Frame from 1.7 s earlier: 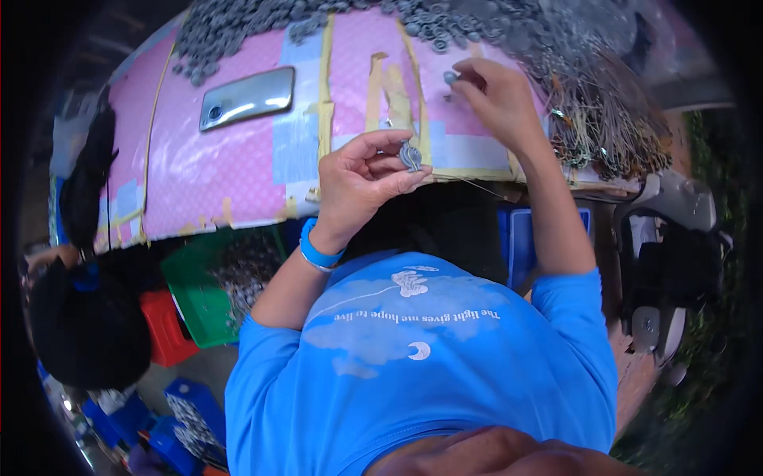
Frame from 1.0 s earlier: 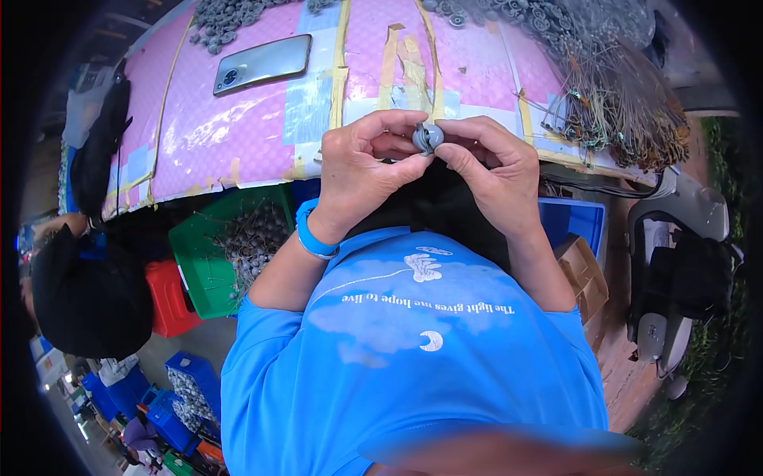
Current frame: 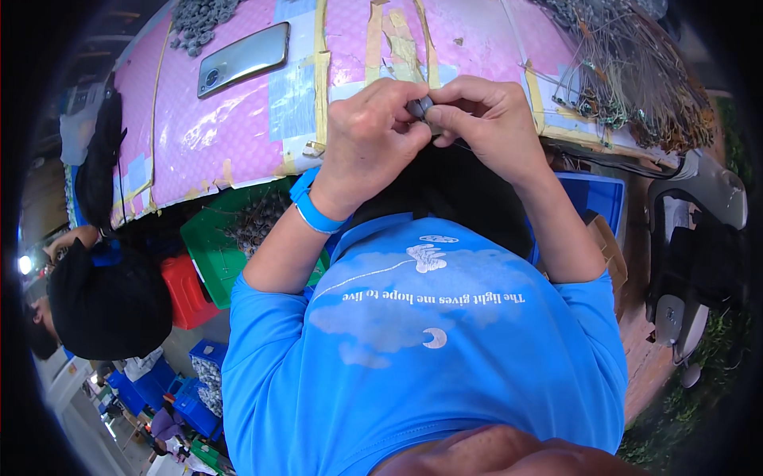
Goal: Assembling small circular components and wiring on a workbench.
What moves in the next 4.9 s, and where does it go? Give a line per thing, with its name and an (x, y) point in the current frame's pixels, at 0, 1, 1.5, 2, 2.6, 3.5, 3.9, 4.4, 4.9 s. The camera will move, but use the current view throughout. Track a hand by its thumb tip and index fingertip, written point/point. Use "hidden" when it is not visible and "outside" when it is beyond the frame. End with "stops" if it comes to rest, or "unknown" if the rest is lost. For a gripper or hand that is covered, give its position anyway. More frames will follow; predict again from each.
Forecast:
grey grooved plastic disc: (414, 108) (430, 85) (424, 120) (430, 138) (393, 130) hidden hidden hidden hidden
grey domed plastic cap: (424, 107) (437, 83) (430, 118) (435, 136) (398, 128) hidden hidden hidden hidden
thin wire with metal clip: hidden (433, 105) (430, 190) (449, 191) (428, 184) hidden hidden hidden hidden
grey grooved plastic disc: hidden hidden hidden hidden hidden hidden (300, 4) (353, 41) (424, 107)
thin wire with metal clip: hidden hidden hidden hidden hidden (571, 86) (516, 72) (547, 79) (513, 96)
left hand: (422, 118)/(425, 93) (448, 106)/(433, 57) (421, 140)/(415, 118) (433, 156)/(423, 136) (389, 148)/(381, 128) outside (306, 9)/outside (357, 56)/(358, 47) (425, 115)/(429, 88)
right hand: (434, 114)/(427, 107) (461, 82)/(430, 62) (470, 92)/(454, 82) (467, 99)/(459, 94) (437, 103)/(427, 91) (567, 108)/(566, 102) (484, 97)/(473, 86) (519, 104)/(506, 88) (479, 139)/(464, 131)

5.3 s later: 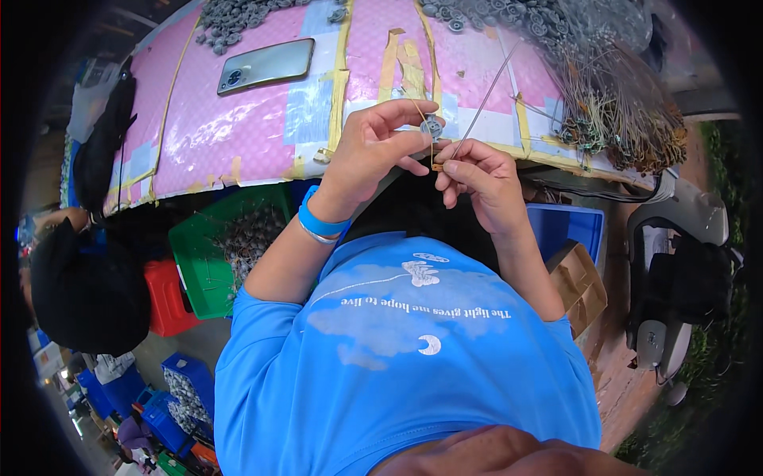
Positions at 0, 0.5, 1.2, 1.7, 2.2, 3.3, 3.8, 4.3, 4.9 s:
grey grooved plastic disc: (432, 127) (435, 143) (450, 157) (433, 132) (441, 142) (426, 144) (458, 141) (443, 127) (312, 183)
thin wire with metal clip: (466, 133) (474, 142) (468, 203) (470, 172) (470, 170) hidden (457, 157) (434, 139) (336, 164)
grey domed plastic cap: hidden hidden hidden hidden hidden (437, 141) (464, 140) (447, 125) (314, 179)
left hand: (426, 134)/(438, 107) (424, 134)/(442, 123) (441, 150)/(450, 132) (440, 155)/(437, 108) (442, 160)/(446, 126) (425, 160)/(426, 122) (449, 157)/(466, 114) (443, 145)/(437, 108) (308, 200)/(297, 185)
right hand: (451, 164)/(440, 158) (461, 135)/(458, 118) (464, 118)/(450, 115) (441, 91)/(434, 81) (483, 30)/(480, 24) (440, 156)/(436, 136) (477, 141)/(455, 118) (460, 126)/(456, 109) (375, 160)/(366, 146)

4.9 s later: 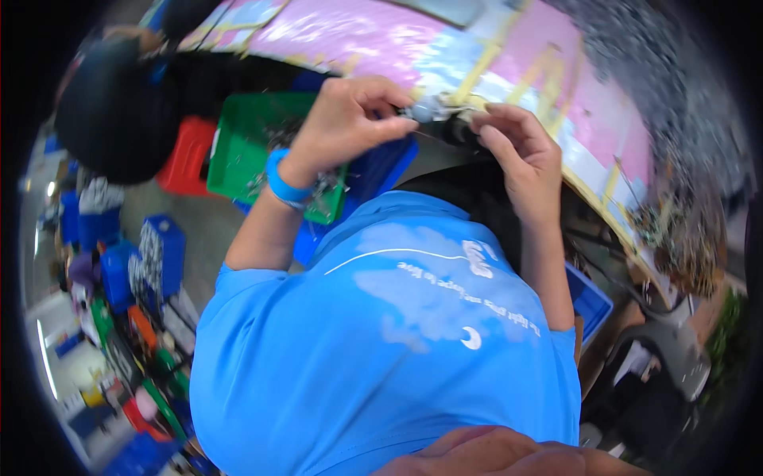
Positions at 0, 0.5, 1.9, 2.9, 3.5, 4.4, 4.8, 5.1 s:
grey grooved plastic disc: hidden hidden (544, 119) (557, 142) (548, 163) (535, 171) (534, 117) (534, 104)
thin wire with metal clip: hidden hidden (632, 120) (566, 168) (581, 147) (568, 133) (532, 64) (529, 58)
left hand: (409, 123)/(405, 106) (373, 40)/(372, 12) (544, 131)/(557, 112) (556, 128)/(569, 132) (553, 148)/(562, 149) (526, 183)/(546, 159) (534, 136)/(545, 107) (540, 122)/(540, 90)
right hand: (489, 128)/(487, 112) (481, 167)/(473, 149) (581, 123)/(583, 114) (566, 164)/(563, 137) (583, 142)/(575, 136) (616, 82)/(618, 80) (596, 89)/(601, 90) (587, 109)/(592, 106)

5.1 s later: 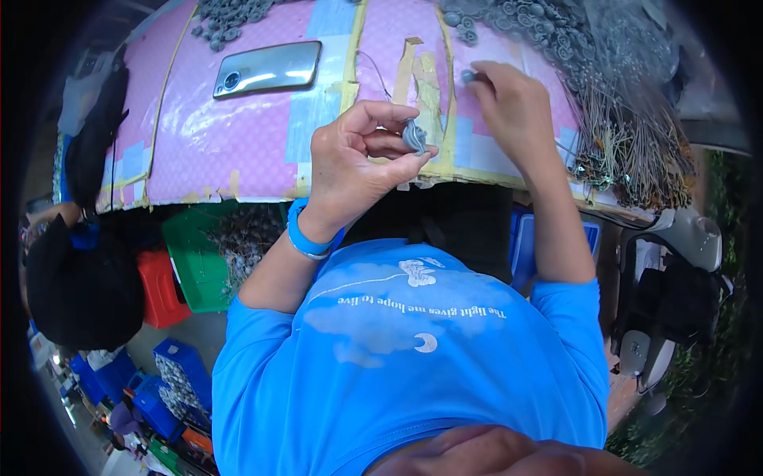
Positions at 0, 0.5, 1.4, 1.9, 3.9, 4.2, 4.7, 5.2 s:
grey grooved plastic disc: (414, 137) (436, 159) (465, 154) (455, 171) hidden hidden hidden hidden
thin wire with metal clip: (385, 88) (401, 95) (467, 172) (483, 174) hidden hidden hidden hidden
grey domed plastic cap: (469, 76) (449, 158) (472, 153) (460, 169) hidden hidden hidden hidden
grey grooved plastic disc: hidden hidden hidden hidden hidden hidden (366, 44) (437, 132)
thin wire with metal clip: hidden hidden hidden hidden hidden hidden (534, 106) (511, 114)
left hand: (427, 154)/(413, 116) (436, 177)/(433, 138) (458, 178)/(473, 133) (441, 188)/(438, 165) (344, 2)/outside (343, 13)/(357, 1) (373, 53)/(386, 31) (450, 148)/(447, 116)
right hand: (478, 88)/(482, 81) (458, 172)/(455, 149) (490, 157)/(462, 131) (471, 184)/(468, 151) (594, 147)/(602, 139) (576, 129)/(576, 124) (519, 143)/(530, 123) (488, 173)/(489, 157)

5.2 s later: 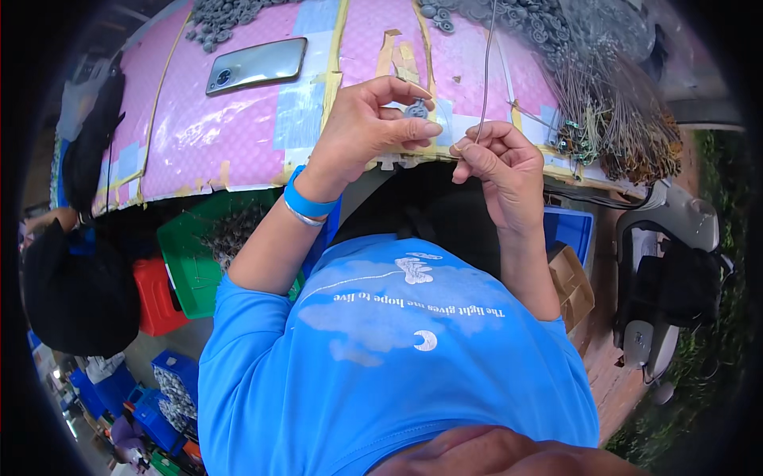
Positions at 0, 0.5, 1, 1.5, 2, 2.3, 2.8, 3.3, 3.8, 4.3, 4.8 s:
grey grooved plastic disc: (416, 113) (424, 113) (432, 140) (440, 165) (450, 162) (424, 147) (430, 150) (414, 142) (417, 148) (428, 140) (448, 132)
thin wire with metal clip: (485, 89) (457, 108) (463, 192) (461, 205) (487, 231) (464, 186) (475, 182) (449, 167) (451, 167) (454, 167) (452, 151)
grey domed plastic cap: hidden hidden hidden hidden hidden hidden hidden (458, 66) (428, 146) (436, 139) (454, 130)
left hand: (430, 126)/(425, 99) (416, 117)/(428, 93) (421, 131)/(439, 118) (437, 153)/(446, 146) (450, 181)/(455, 132) (429, 167)/(430, 125) (431, 167)/(434, 133) (423, 159)/(416, 122) (421, 166)/(417, 126) (422, 157)/(430, 124) (451, 163)/(450, 104)
right hand: (469, 147)/(469, 133) (451, 151)/(451, 139) (457, 138)/(460, 117) (462, 122)/(448, 120) (449, 119)/(437, 120) (446, 76)/(439, 67) (457, 29)/(457, 20) (464, 72)/(464, 60) (442, 156)/(437, 137) (446, 146)/(442, 132) (466, 126)/(444, 111)

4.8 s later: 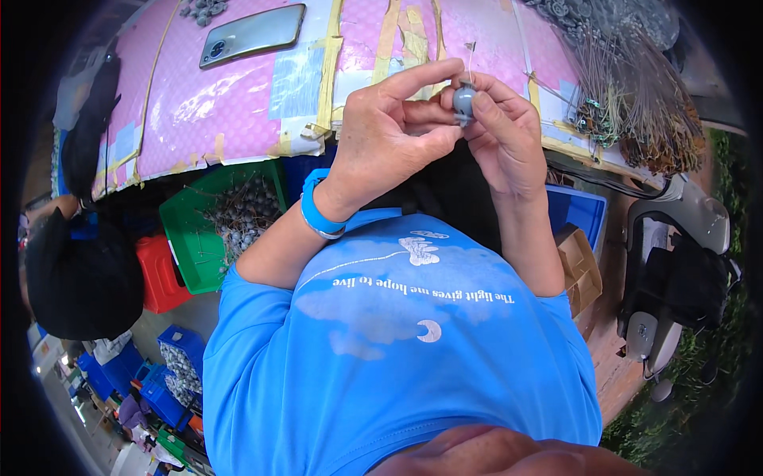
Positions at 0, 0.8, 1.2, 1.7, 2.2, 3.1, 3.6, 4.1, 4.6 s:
grey grooved plastic disc: (460, 101) (429, 115) (400, 150) (226, 226) hidden hidden hidden hidden hidden
thin wire with metal clip: (464, 123) (462, 109) (390, 192) (240, 217) hidden hidden hidden hidden hidden
grey domed plastic cap: (466, 100) (435, 112) (404, 146) (227, 223) hidden hidden hidden hidden hidden
grey grooved plastic disc: hidden hidden hidden hidden hidden hidden outside (369, 16) (462, 98)
thin wire with metal clip: hidden hidden hidden hidden hidden hidden (559, 55) (604, 47) (562, 56)
left hand: (462, 135)/(463, 71) (416, 130)/(412, 107) (391, 164)/(391, 139) (218, 233)/(211, 217) (244, 43)/(231, 24) outside outside outside (463, 107)/(476, 83)
right hand: (480, 96)/(456, 79) (461, 119)/(456, 92) (422, 149)/(411, 126) (360, 177)/(335, 150) (386, 174)/(367, 161) (578, 107)/(588, 103) (572, 74)/(579, 73) (596, 61)/(605, 57) (581, 76)/(563, 68)

